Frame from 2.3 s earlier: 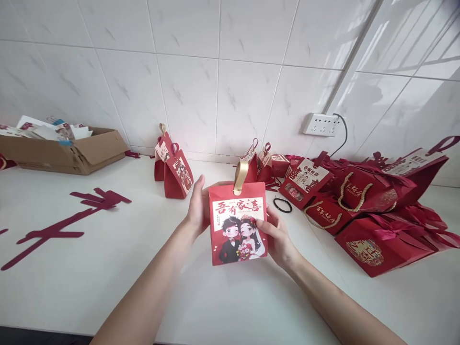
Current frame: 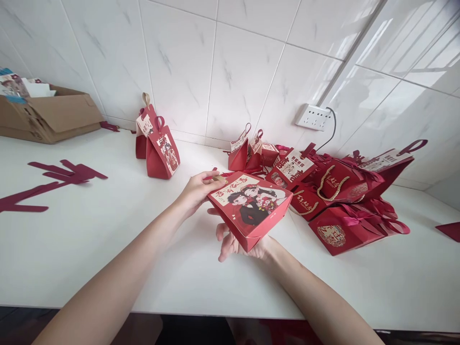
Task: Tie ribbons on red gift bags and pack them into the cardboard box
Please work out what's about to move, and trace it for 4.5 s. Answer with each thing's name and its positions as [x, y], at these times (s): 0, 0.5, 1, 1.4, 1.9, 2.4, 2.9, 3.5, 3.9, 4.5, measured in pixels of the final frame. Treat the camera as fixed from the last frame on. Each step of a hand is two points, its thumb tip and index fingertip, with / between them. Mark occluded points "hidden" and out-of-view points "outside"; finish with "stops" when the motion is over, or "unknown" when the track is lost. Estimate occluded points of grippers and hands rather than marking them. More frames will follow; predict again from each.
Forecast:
red gift bag with cartoon couple and gold ribbon: [249, 208] [208, 232] [209, 231] [209, 236] [224, 216] [213, 221] [224, 201] [223, 200] [232, 190] [234, 222]
left hand: [229, 180]/[221, 174] [224, 174]/[224, 178] [182, 151]/[210, 173] [195, 155]/[201, 170] unknown
right hand: [238, 203]/[210, 215] [223, 218]/[211, 220] [214, 230]/[212, 222] [215, 230]/[211, 222] [241, 196]/[232, 211] [236, 196]/[219, 201] [253, 185]/[245, 187] [242, 200]/[240, 199] [272, 180]/[271, 189] [249, 195]/[253, 188]

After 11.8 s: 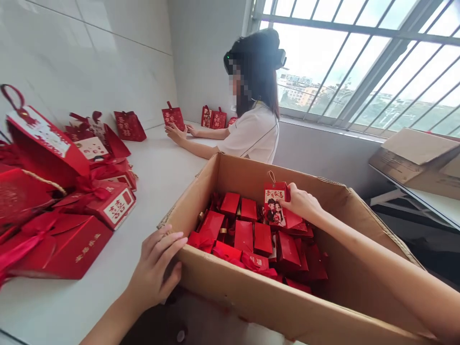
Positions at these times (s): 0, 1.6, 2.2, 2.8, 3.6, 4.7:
left hand: [173, 257]/[185, 239] outside unknown

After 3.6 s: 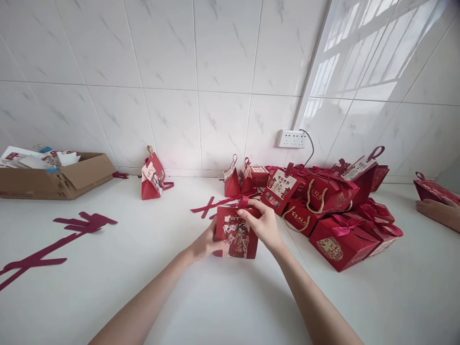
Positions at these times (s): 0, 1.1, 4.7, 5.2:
red gift bag with traditional couple and red ribbon: [236, 233] [237, 239] [244, 223] [251, 237]
left hand: [230, 239]/[230, 215] [238, 214]/[233, 215] [239, 212]/[234, 221] [241, 212]/[236, 214]
right hand: [239, 208]/[238, 207] [244, 217]/[239, 215] unknown

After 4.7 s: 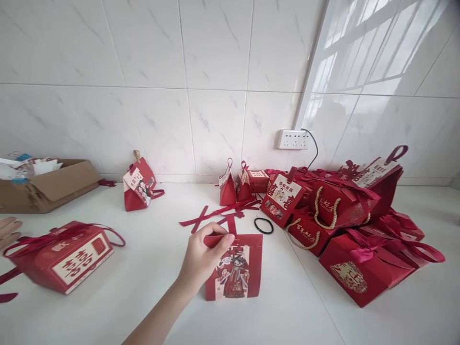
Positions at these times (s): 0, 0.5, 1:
left hand: [234, 233]/[227, 244] [236, 233]/[230, 234] [238, 228]/[230, 227]

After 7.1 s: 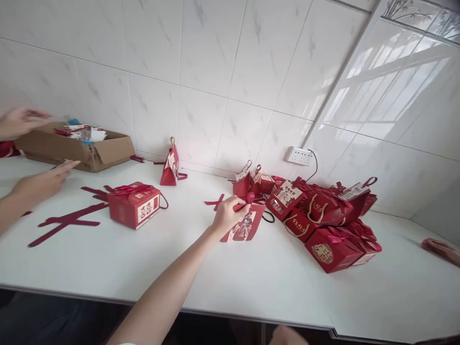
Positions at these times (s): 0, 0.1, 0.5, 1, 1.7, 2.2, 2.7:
red gift bag with traditional couple and red ribbon: [243, 222] [236, 221] [232, 220] [240, 226] [254, 237] stops
left hand: [247, 205]/[245, 209] [240, 200]/[238, 205] [238, 199]/[234, 203] [243, 207]/[238, 210] [257, 215]/[254, 217] [254, 216]/[249, 218] [249, 216]/[245, 219]

